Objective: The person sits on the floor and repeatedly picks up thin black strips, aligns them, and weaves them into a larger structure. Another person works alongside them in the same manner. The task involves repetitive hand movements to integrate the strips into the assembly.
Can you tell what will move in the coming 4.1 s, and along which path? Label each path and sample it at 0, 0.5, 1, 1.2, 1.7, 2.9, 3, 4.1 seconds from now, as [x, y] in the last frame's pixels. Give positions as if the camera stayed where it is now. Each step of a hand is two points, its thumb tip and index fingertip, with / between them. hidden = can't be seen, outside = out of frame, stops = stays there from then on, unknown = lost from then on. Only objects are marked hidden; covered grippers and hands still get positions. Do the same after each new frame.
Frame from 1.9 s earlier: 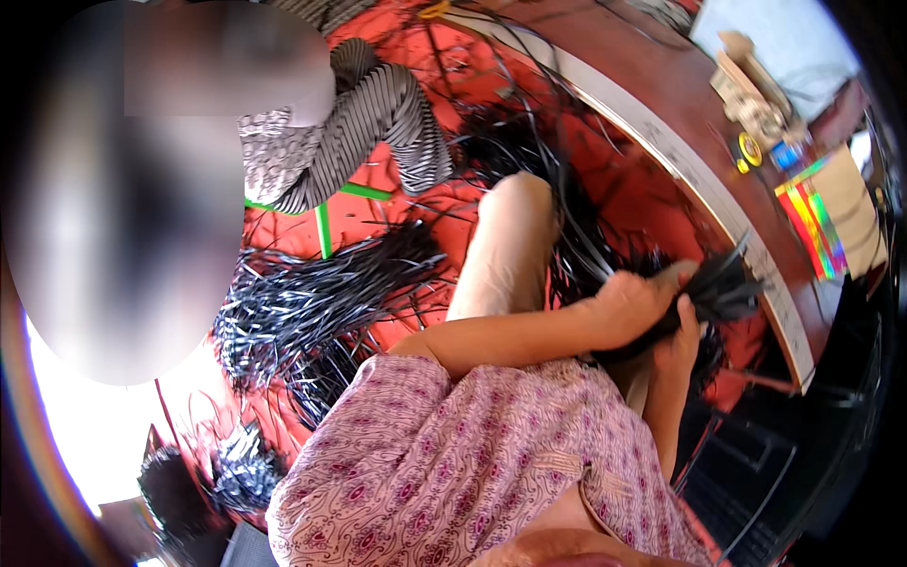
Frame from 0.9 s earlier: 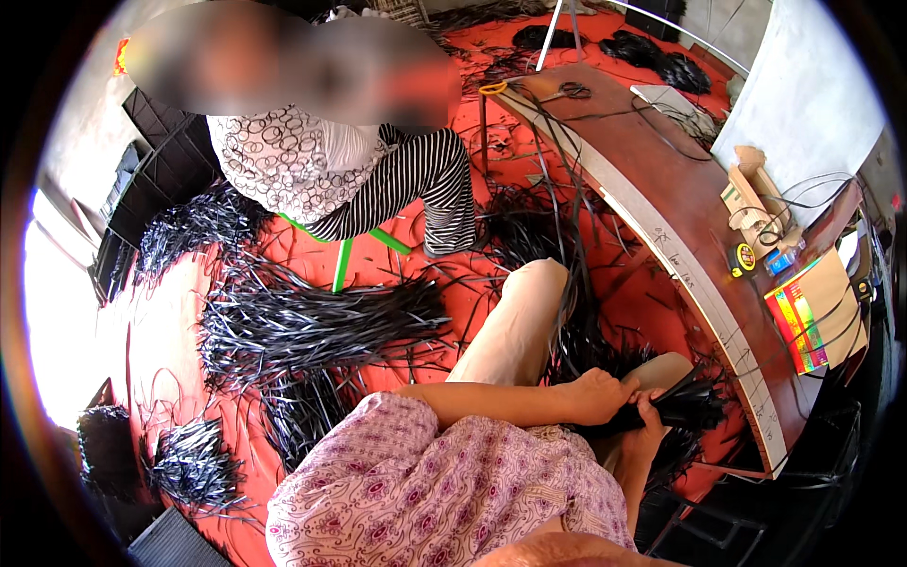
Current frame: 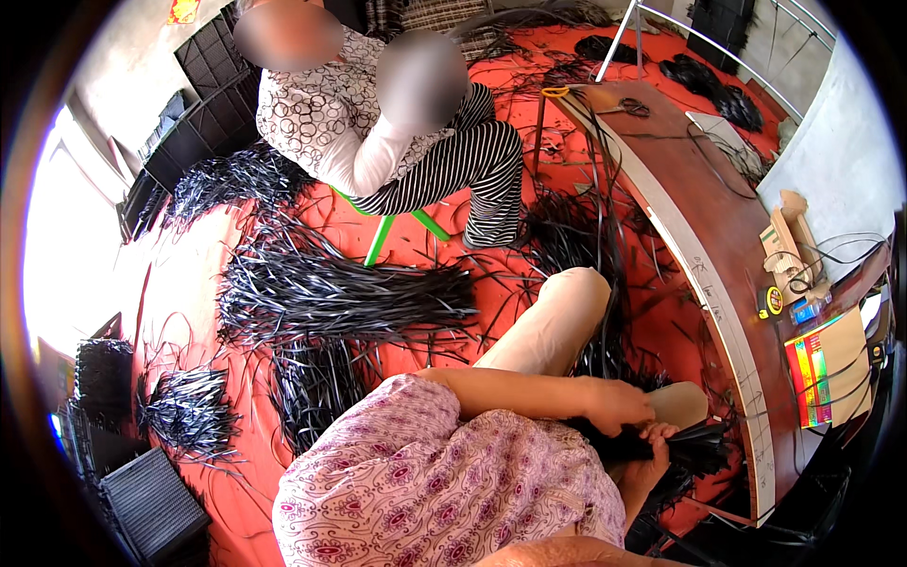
thick bundle of black strips: [619, 441] [616, 436] [611, 434] [611, 434] [617, 439] [655, 456] [653, 453] [652, 467]
thin bunch of black strips: hidden [571, 171] [566, 239] [573, 231] [586, 248] [708, 318] [703, 308] [672, 267]
left hand: [625, 432]/[647, 421] [480, 218]/[414, 150] [530, 227]/[548, 219] [556, 235]/[548, 231] [670, 357]/[662, 352] [741, 431]/[736, 426] [740, 433]/[736, 428] [738, 437]/[734, 436]
right hand: [658, 438]/[666, 432] [668, 440]/[674, 435] [668, 443]/[673, 437] [666, 443]/[671, 437] [668, 453]/[675, 448] [678, 490]/[676, 490] [678, 488]/[676, 489] [683, 489]/[682, 486]

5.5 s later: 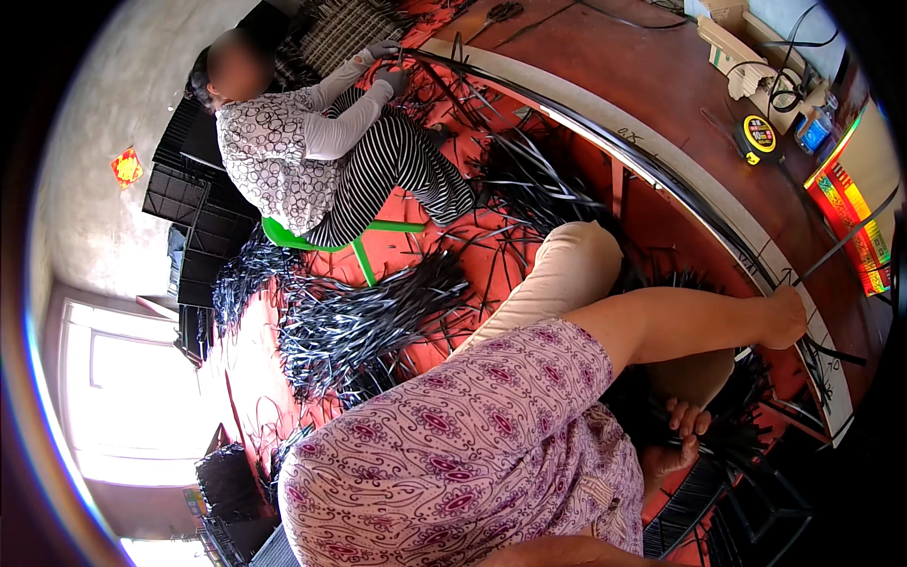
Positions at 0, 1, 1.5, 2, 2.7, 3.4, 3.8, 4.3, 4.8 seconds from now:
thick bundle of black strips: [645, 415] [642, 402] [632, 417] [598, 399] [594, 403] [599, 409] [584, 409] [579, 378] [583, 373]
thin bunch of black strips: [638, 159] [615, 263] [580, 247] [535, 303] hidden hidden hidden hidden hidden
thin bunch of black strips: hidden hidden hidden hidden hidden hidden hidden [312, 143] [336, 132]
left hand: [785, 333]/[781, 329] [710, 345]/[722, 331] [652, 368]/[656, 362] [589, 368]/[596, 364] [599, 382]/[598, 375] [607, 384]/[607, 375] [587, 383]/[589, 374] [379, 184]/[333, 177] [345, 126]/[340, 116]
right hand: [693, 438]/[699, 428] [696, 408]/[698, 403] [668, 400]/[682, 388] [622, 386]/[640, 365] [631, 400]/[652, 379] [626, 410]/[647, 395] [606, 401]/[622, 385] [662, 399]/[672, 388] [673, 398]/[681, 386]

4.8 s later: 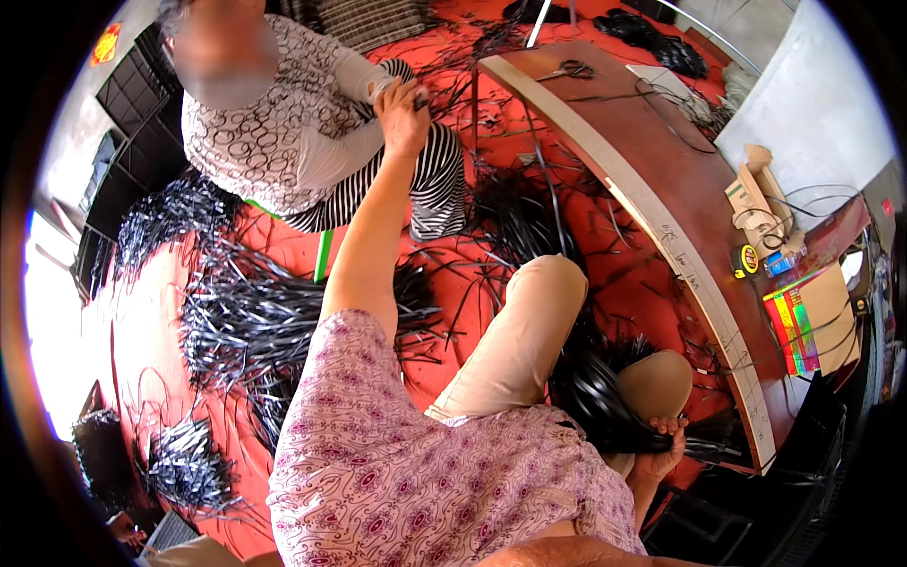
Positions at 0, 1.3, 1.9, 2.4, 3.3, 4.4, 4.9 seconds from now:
thick bundle of black strips: [602, 414] [644, 455] [672, 455] [662, 454] [654, 462] [601, 376] [596, 430]
thin bunch of black strips: [419, 101] [711, 361] [717, 315] [687, 295] [683, 265] [642, 211] hidden
left hand: [423, 99]/[420, 85] [751, 464]/[736, 458] [747, 426]/[745, 416] [740, 430]/[736, 427] [746, 429]/[742, 426] [691, 425]/[708, 394] [508, 193]/[451, 140]
right hand: [683, 432]/[685, 424] [670, 467]/[669, 460] [682, 472]/[680, 464] [680, 471]/[681, 462] [680, 468]/[681, 462] [639, 420]/[663, 400] [672, 450]/[679, 438]

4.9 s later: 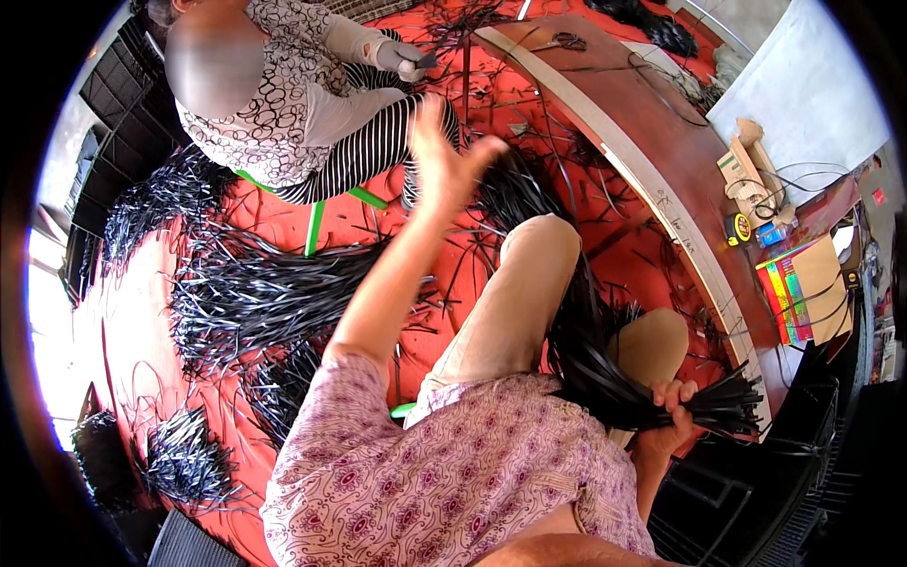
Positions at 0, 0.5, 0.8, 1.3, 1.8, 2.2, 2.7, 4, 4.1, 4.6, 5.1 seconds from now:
thick bundle of black strips: [602, 390] [608, 377] [605, 381] [613, 391] [640, 412] [650, 418] [649, 422] [643, 406] [644, 411] [634, 415] [608, 354]
thin bunch of black strips: [427, 61] [443, 47] [437, 57] [551, 219] [725, 290] [704, 264] [674, 232] [710, 241] [724, 268] [663, 362] [627, 353]
left hand: [508, 152]/[450, 100] [441, 53]/[437, 55] [445, 85]/[447, 114] [604, 412]/[596, 400] [750, 411]/[735, 397] [747, 382]/[741, 372] [739, 386]/[736, 381] [731, 394]/[712, 387] [722, 396]/[700, 394] [712, 397]/[701, 397] [707, 372]/[703, 358]
right hand: [680, 408]/[685, 396] [687, 406]/[691, 396] [682, 406]/[686, 398] [677, 416]/[678, 407] [669, 429]/[671, 417] [672, 429]/[672, 419] [676, 430]/[676, 420] [676, 423]/[676, 417] [678, 422]/[678, 416] [675, 402]/[691, 390] [668, 376]/[690, 362]

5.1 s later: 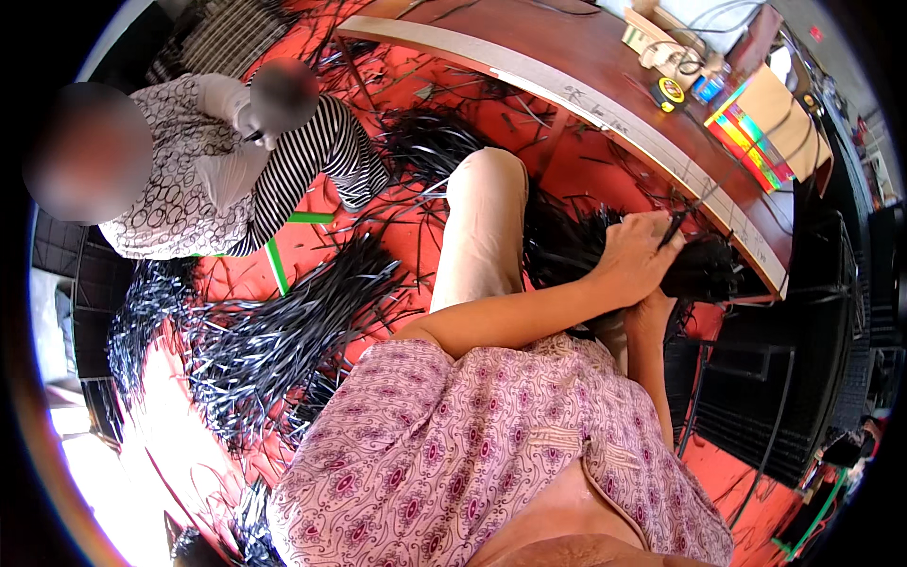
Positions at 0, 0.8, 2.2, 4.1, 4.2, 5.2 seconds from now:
thick bundle of black strips: [574, 264] [595, 286] hidden [655, 302] [655, 302] [639, 321]
thin bunch of black strips: hidden [272, 120] [674, 211] [624, 137] [623, 136] [576, 139]
left hand: [681, 244]/[675, 232] [304, 110]/[243, 121] [758, 360]/[749, 346] [746, 253]/[738, 246] [746, 253]/[738, 246] [759, 291]/[745, 287]
right hand: [645, 264]/[665, 241] [677, 276]/[682, 266] [687, 315]/[685, 308] stops

